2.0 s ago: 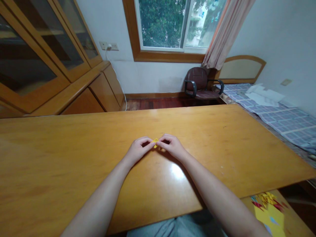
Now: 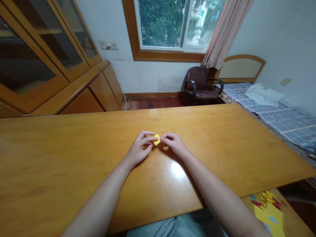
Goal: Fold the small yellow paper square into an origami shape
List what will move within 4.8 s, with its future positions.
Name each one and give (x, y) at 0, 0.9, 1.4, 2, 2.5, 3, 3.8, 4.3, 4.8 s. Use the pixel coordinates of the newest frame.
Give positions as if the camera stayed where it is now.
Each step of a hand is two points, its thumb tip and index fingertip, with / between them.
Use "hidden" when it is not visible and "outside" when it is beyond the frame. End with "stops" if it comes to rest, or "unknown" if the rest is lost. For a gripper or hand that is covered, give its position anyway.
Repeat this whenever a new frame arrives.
small yellow folded paper: (157, 139) (155, 143) (155, 147) (155, 148) (154, 145) (155, 148) (152, 142) (154, 144) (155, 146)
left hand: (152, 144)/(157, 140) (154, 143)/(153, 142) (154, 143)/(154, 146) (155, 144)/(154, 146) (153, 142)/(152, 145) (155, 144)/(154, 147) (152, 139)/(151, 143) (153, 142)/(152, 145) (153, 143)/(151, 147)
right hand: (160, 139)/(162, 142) (158, 142)/(158, 144) (157, 144)/(158, 148) stops

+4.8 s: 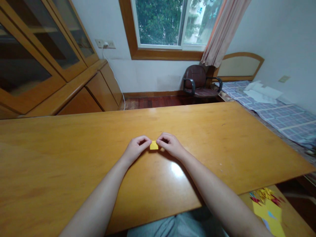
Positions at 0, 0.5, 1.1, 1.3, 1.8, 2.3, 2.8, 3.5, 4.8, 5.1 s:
small yellow folded paper: (154, 145) (155, 142) (154, 141) (154, 141) (152, 138) (153, 139) stops
right hand: (157, 141)/(158, 146) (155, 144)/(158, 147) (155, 142)/(157, 145) (155, 141)/(158, 145) (158, 137)/(158, 139) (156, 140)/(157, 143) (155, 143)/(156, 145) (157, 142)/(157, 143) stops

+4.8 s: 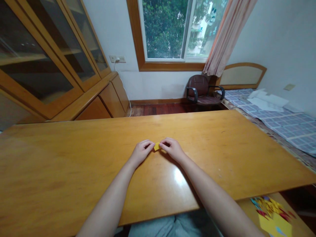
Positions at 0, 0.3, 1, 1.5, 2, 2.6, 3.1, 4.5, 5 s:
small yellow folded paper: (157, 146) (156, 145) (157, 146) (157, 145) (157, 145) (156, 145) (156, 147) (159, 158) (158, 159)
left hand: (155, 144)/(154, 150) (154, 144)/(153, 150) (155, 145)/(154, 150) (156, 146)/(155, 149) (156, 145)/(155, 148) (157, 146)/(155, 148) (157, 148)/(155, 151) (158, 158)/(158, 163) (157, 158)/(157, 163)
right hand: (160, 145)/(160, 147) (160, 144)/(160, 146) (160, 144)/(160, 146) (159, 145)/(159, 147) (159, 145)/(159, 147) (160, 145)/(159, 147) (160, 149)/(159, 150) (163, 159)/(162, 161) (162, 160)/(161, 163)

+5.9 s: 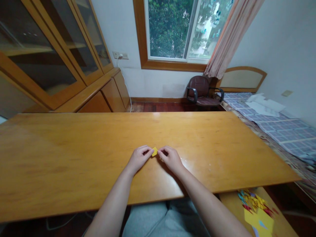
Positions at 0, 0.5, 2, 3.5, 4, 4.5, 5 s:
small yellow folded paper: (155, 151) (155, 152) (158, 147) (153, 133) (154, 134) stops
left hand: (154, 150)/(153, 156) (153, 150)/(153, 155) (155, 146)/(156, 148) (153, 132)/(152, 136) (155, 134)/(153, 138) (156, 137)/(154, 140) (154, 134)/(153, 137)
right hand: (159, 152)/(158, 155) (159, 152)/(158, 155) (161, 145)/(161, 149) (158, 132)/(158, 132) (157, 135)/(156, 132) (157, 134)/(156, 135) (157, 134)/(158, 136)

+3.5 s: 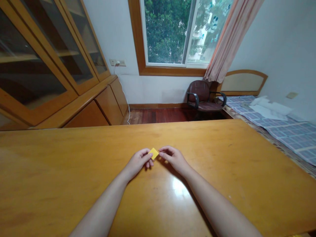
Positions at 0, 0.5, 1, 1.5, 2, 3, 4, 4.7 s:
left hand: (154, 154)/(153, 158) (156, 156)/(154, 160) (158, 160)/(155, 163) (156, 155)/(154, 158) (155, 154)/(155, 156) (158, 158)/(155, 163) (157, 158)/(155, 163) (156, 156)/(154, 160)
right hand: (161, 154)/(159, 152) (160, 157)/(158, 152) (158, 156)/(158, 156) (159, 155)/(161, 157) (160, 154)/(162, 156) (161, 154)/(162, 157) (162, 153)/(162, 159) (161, 152)/(160, 154)

